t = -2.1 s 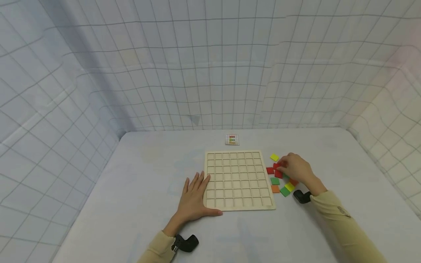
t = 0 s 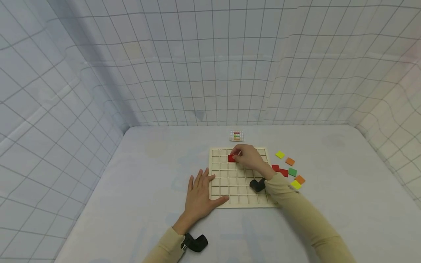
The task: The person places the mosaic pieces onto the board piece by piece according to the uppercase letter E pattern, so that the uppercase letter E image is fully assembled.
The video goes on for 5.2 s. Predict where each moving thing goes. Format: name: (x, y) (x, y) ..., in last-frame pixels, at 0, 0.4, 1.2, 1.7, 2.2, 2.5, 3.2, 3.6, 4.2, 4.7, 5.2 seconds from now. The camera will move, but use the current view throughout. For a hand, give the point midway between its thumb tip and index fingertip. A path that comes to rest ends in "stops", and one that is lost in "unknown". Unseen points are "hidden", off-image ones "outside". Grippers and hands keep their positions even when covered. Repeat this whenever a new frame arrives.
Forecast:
red square tile: (276, 168) (276, 168) (276, 168) (276, 168) (277, 167) (271, 159) (242, 158) stops
right hand: (225, 157) (226, 158) (249, 164) (269, 169) (270, 168) (263, 161) (236, 158) (235, 158) (236, 158) (246, 162) (275, 171)

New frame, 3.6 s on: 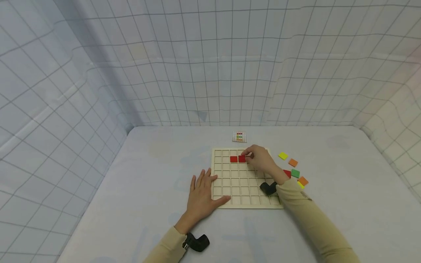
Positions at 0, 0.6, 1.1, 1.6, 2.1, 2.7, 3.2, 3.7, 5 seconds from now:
red square tile: (287, 173) (287, 173) (287, 173) (287, 173) (287, 173) (285, 171) (278, 166) (260, 160) (250, 159)
right hand: (237, 158) (238, 159) (248, 162) (278, 171) (282, 175) (279, 173) (271, 167) (254, 161) (245, 161)

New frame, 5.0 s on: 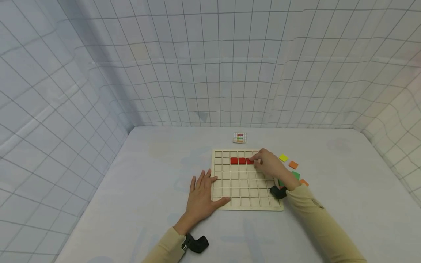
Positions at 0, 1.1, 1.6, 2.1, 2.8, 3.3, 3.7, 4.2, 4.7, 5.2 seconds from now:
yellow square tile: (284, 158) (284, 157) (282, 158) (280, 163) (267, 163) (239, 168) (235, 168) stops
right hand: (245, 162) (272, 155) (275, 159) (272, 164) (258, 165) (234, 168) (229, 167) (230, 168) (235, 179) (263, 183)

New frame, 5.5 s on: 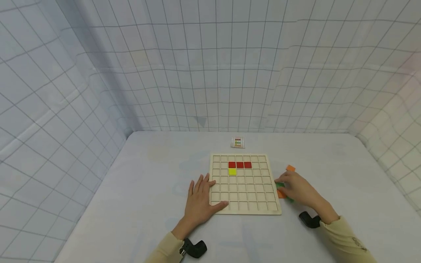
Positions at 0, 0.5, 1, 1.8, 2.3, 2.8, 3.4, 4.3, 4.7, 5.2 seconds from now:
green square tile: (280, 185) (280, 183) (279, 181) (238, 179) (232, 179) stops
green square tile: (292, 179) (292, 179) (292, 179) (292, 179) (292, 179) (292, 179) (292, 179) (291, 178) (285, 180) (264, 176)
right hand: (270, 186) (270, 184) (269, 183) (233, 180) (227, 178) (228, 178) (234, 185) (284, 181) (277, 182) (256, 178)

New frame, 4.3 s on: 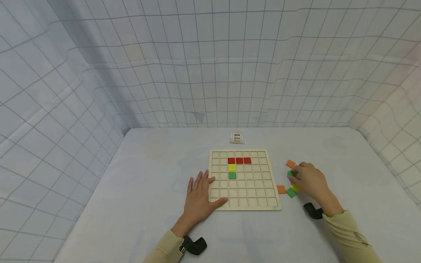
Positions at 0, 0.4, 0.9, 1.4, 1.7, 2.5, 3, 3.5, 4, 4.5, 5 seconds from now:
green square tile: (291, 174) (285, 176) (264, 172) (242, 175) stops
green square tile: (291, 192) (291, 192) (291, 192) (291, 192) (291, 192) (291, 192) (291, 192) (292, 192) (293, 197) (283, 185) (254, 174)
right hand: (284, 177) (277, 178) (256, 175) (236, 174) (235, 175) (250, 185) (283, 188) (283, 194) (283, 200) (273, 188) (248, 174)

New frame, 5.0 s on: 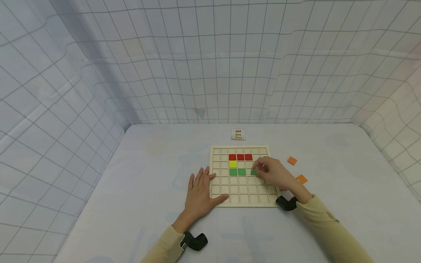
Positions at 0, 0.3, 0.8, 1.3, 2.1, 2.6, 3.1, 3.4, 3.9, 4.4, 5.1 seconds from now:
yellow square tile: (298, 184) (298, 184) (298, 184) (298, 184) (298, 184) (300, 189) (296, 187) (296, 188) (288, 180) (256, 175) (234, 179)
right hand: (249, 171) (245, 169) (246, 171) (259, 176) (289, 186) (293, 190) (290, 188) (289, 190) (280, 183) (249, 178) (228, 178)

